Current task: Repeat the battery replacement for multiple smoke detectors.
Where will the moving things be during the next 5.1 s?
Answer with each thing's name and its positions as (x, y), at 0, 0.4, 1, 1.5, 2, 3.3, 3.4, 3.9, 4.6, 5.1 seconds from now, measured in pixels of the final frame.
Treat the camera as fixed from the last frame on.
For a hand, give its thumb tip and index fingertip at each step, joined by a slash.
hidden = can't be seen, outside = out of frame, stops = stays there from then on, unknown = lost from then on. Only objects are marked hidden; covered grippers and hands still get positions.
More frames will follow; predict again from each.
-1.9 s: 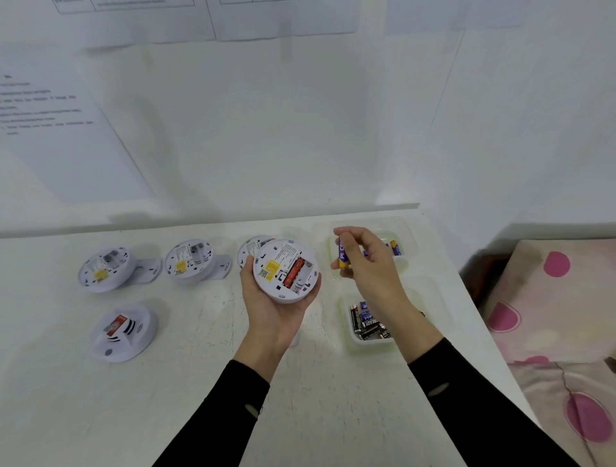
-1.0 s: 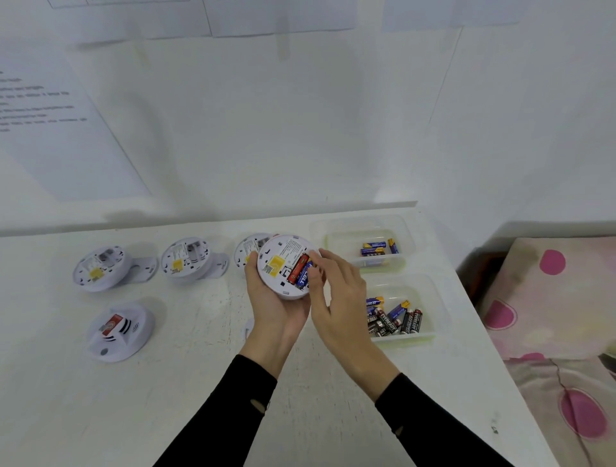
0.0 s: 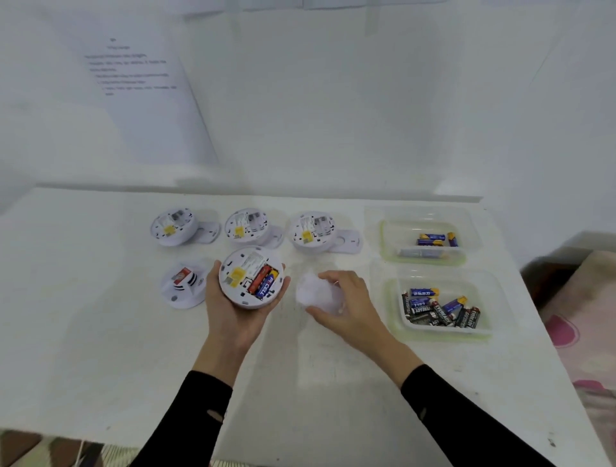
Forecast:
white round smoke detector: (252, 277) (294, 280) (308, 268) (323, 261) (327, 262) (303, 288) (302, 289) (308, 273) (326, 280) (326, 280)
white mounting plate: (319, 293) (297, 277) (312, 266) (323, 262) (326, 264) hidden hidden hidden hidden hidden
left hand: (225, 260)/(258, 251) (270, 258)/(309, 253) (278, 247)/(311, 241) (311, 257)/(306, 238) (301, 259)/(305, 247) (285, 278)/(289, 262) (282, 278)/(288, 264) (266, 278)/(282, 273) (312, 239)/(290, 222) (322, 250)/(305, 209)
right hand: (306, 308)/(318, 276) (285, 299)/(297, 262) (300, 281)/(308, 258) (336, 246)/(319, 249) (339, 259)/(327, 242) (296, 322)/(314, 269) (298, 318)/(316, 260) (333, 295)/(329, 268) (353, 244)/(343, 227) (440, 223)/(424, 220)

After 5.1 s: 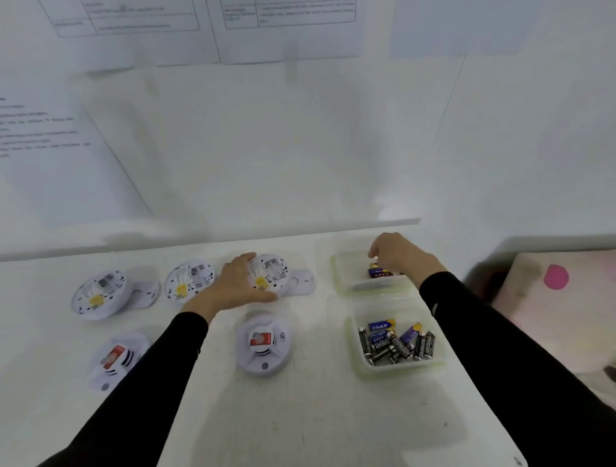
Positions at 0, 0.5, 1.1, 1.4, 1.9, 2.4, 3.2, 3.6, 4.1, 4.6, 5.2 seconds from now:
white round smoke detector: (268, 274) (298, 254) (306, 257) (301, 259) (306, 266) (304, 266) (309, 267) (299, 265) (310, 270) (309, 272) (302, 271)
blue and yellow battery: hidden (375, 264) (328, 253) (313, 267) (316, 264) (318, 267) (315, 259) (305, 258) (317, 268) (315, 271) (309, 268)
blue and yellow battery: hidden hidden hidden hidden hidden hidden hidden (380, 272) (368, 248) (332, 266) (320, 269)
left hand: (276, 298)/(253, 254) (313, 274)/(290, 241) (315, 278)/(299, 230) (287, 250)/(288, 229) (295, 255)/(295, 236) (294, 256)/(296, 238) (297, 257)/(296, 236) (288, 257)/(289, 237) (297, 262)/(298, 242) (295, 255)/(295, 240) (285, 254)/(286, 240)
right hand: (386, 253)/(372, 251) (377, 261)/(381, 262) (331, 261)/(332, 249) (315, 278)/(321, 270) (314, 268)/(315, 243) (322, 269)/(319, 259) (319, 275)/(332, 250) (362, 244)/(362, 244) (366, 250)/(365, 253) (333, 264)/(340, 256) (322, 274)/(323, 249)

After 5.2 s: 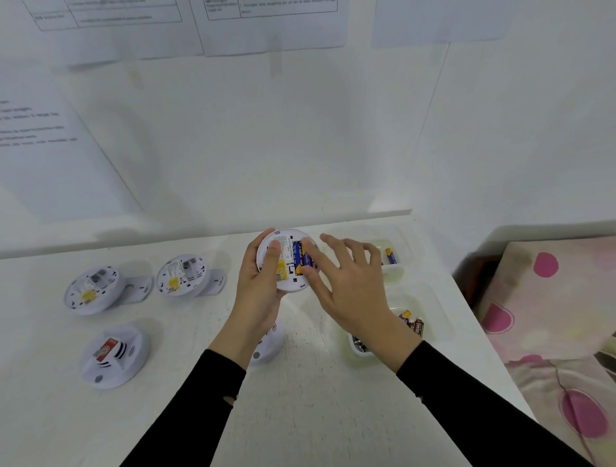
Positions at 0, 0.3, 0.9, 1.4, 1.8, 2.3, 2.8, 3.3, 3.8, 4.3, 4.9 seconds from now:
white round smoke detector: (288, 260) (270, 265) (214, 263) (242, 256) (264, 259) (273, 261) (274, 263) (275, 257) (279, 261) (283, 260) (281, 254)
white mounting plate: hidden hidden (273, 279) (280, 279) (287, 215) (272, 260) (272, 260) (274, 253) (279, 256) (283, 255) (280, 251)
blue and yellow battery: (297, 258) (279, 262) (222, 257) (251, 252) (275, 257) hidden hidden hidden hidden hidden hidden
blue and yellow battery: (307, 258) (287, 262) (230, 254) (259, 249) (283, 256) hidden hidden hidden hidden hidden hidden
left hand: (274, 245)/(275, 231) (255, 251)/(256, 237) (197, 250)/(196, 238) (228, 244)/(226, 228) (211, 238)/(251, 230) (215, 237)/(262, 232) (221, 239)/(264, 235) (270, 278)/(259, 234) (270, 276)/(265, 240) (270, 271)/(268, 240) (262, 262)/(266, 235)
right hand: (309, 263)/(311, 239) (299, 262)/(289, 240) (283, 287)/(283, 276) (283, 297)/(280, 265) (287, 238)/(295, 204) (284, 277)/(271, 231) (283, 275)/(271, 226) (283, 260)/(271, 251) (273, 295)/(285, 237) (277, 294)/(293, 237) (271, 288)/(293, 234)

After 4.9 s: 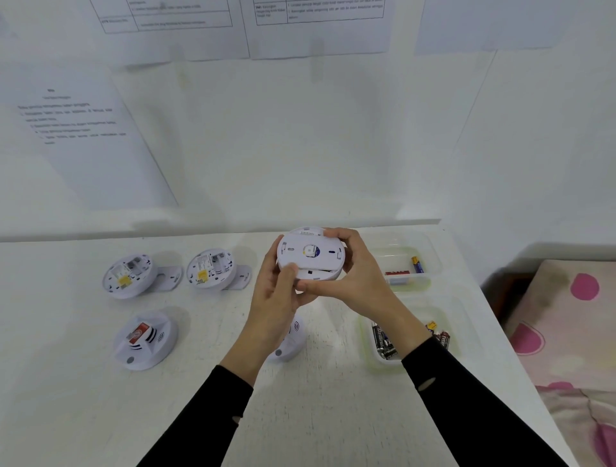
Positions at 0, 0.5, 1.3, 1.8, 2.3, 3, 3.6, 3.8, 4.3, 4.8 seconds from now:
white round smoke detector: (311, 255) (311, 263) (300, 266) (298, 262) (298, 269) (291, 264) (283, 265) (280, 264) (285, 262) (285, 262)
white round smoke detector: (211, 270) (211, 270) (211, 270) (211, 270) (211, 270) (211, 270) (197, 266) (197, 247) (324, 238) (345, 238)
white mounting plate: (311, 251) (313, 260) (301, 266) (299, 263) (298, 267) hidden hidden hidden hidden hidden
red battery: (397, 272) (397, 272) (397, 272) (397, 272) (397, 272) (397, 272) (397, 272) (397, 272) (397, 272) (383, 230)
left hand: (292, 262)/(298, 235) (295, 268)/(286, 233) (279, 237)/(309, 238) (272, 238)/(301, 233) (269, 250)/(303, 246) (218, 255)/(222, 241) (236, 278)/(187, 265) (241, 268)/(203, 247) (312, 242)/(327, 233) (312, 230)/(332, 221)
right hand: (300, 287)/(324, 236) (305, 269)/(312, 238) (284, 284)/(301, 241) (286, 281)/(302, 240) (286, 286)/(297, 255) (304, 265)/(302, 263) (301, 268)/(307, 261) (295, 256)/(297, 240) (403, 265)/(398, 263) (392, 231)/(386, 230)

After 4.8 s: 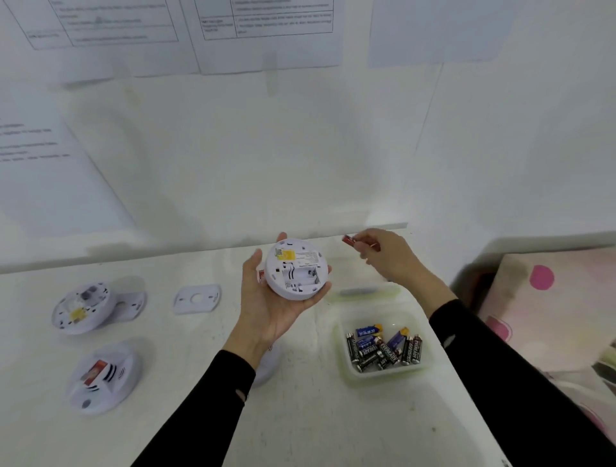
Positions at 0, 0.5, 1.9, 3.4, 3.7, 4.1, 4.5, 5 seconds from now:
white round smoke detector: (295, 269) (297, 267) (294, 261) (296, 266) (298, 272) (296, 275) (152, 321) outside
red battery: (350, 241) (319, 273) (297, 276) hidden (310, 283) (308, 284) (193, 324) (66, 356)
blue and yellow battery: hidden hidden hidden hidden (302, 277) (302, 276) (197, 305) (74, 344)
left hand: (277, 249)/(298, 235) (273, 246)/(288, 231) (268, 237)/(285, 224) (273, 244)/(284, 229) (275, 249)/(286, 233) (269, 252)/(286, 237) (154, 292)/(177, 272) (20, 324)/(72, 298)
right hand: (360, 241)/(354, 240) (330, 267)/(333, 263) (371, 247)/(366, 234) (287, 278)/(291, 281) (284, 281)/(299, 266) (282, 282)/(328, 251) (161, 319)/(208, 263) (181, 315)/(188, 288)

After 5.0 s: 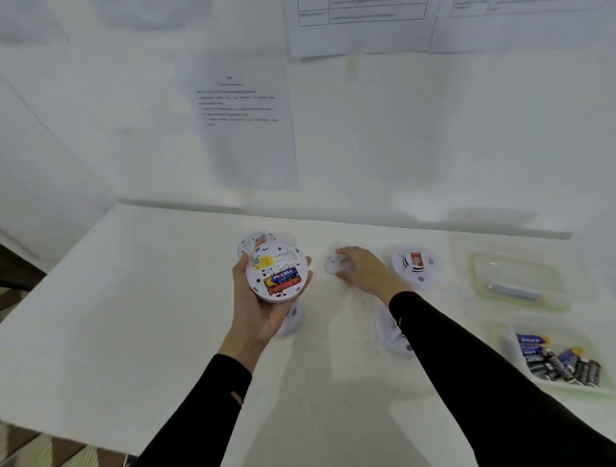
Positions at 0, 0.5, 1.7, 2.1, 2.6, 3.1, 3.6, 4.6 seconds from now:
white round smoke detector: (277, 272) (272, 269) (288, 259) (288, 263) (323, 250) (323, 253) (337, 253) (333, 251)
white mounting plate: (337, 262) (288, 246) (297, 256) (294, 261) hidden hidden hidden hidden
left hand: (256, 253)/(283, 240) (255, 241)/(287, 237) (281, 248)/(296, 240) (273, 243)/(292, 240) (250, 246)/(256, 236) (247, 250)/(240, 243) (274, 261)/(239, 242) (271, 262)/(243, 243)
right hand: (335, 275)/(338, 253) (283, 260)/(292, 226) (320, 248)/(314, 246) (313, 259)/(321, 242) (341, 273)/(334, 254) (323, 266)/(340, 255) (343, 253)/(332, 237) (295, 265)/(292, 240)

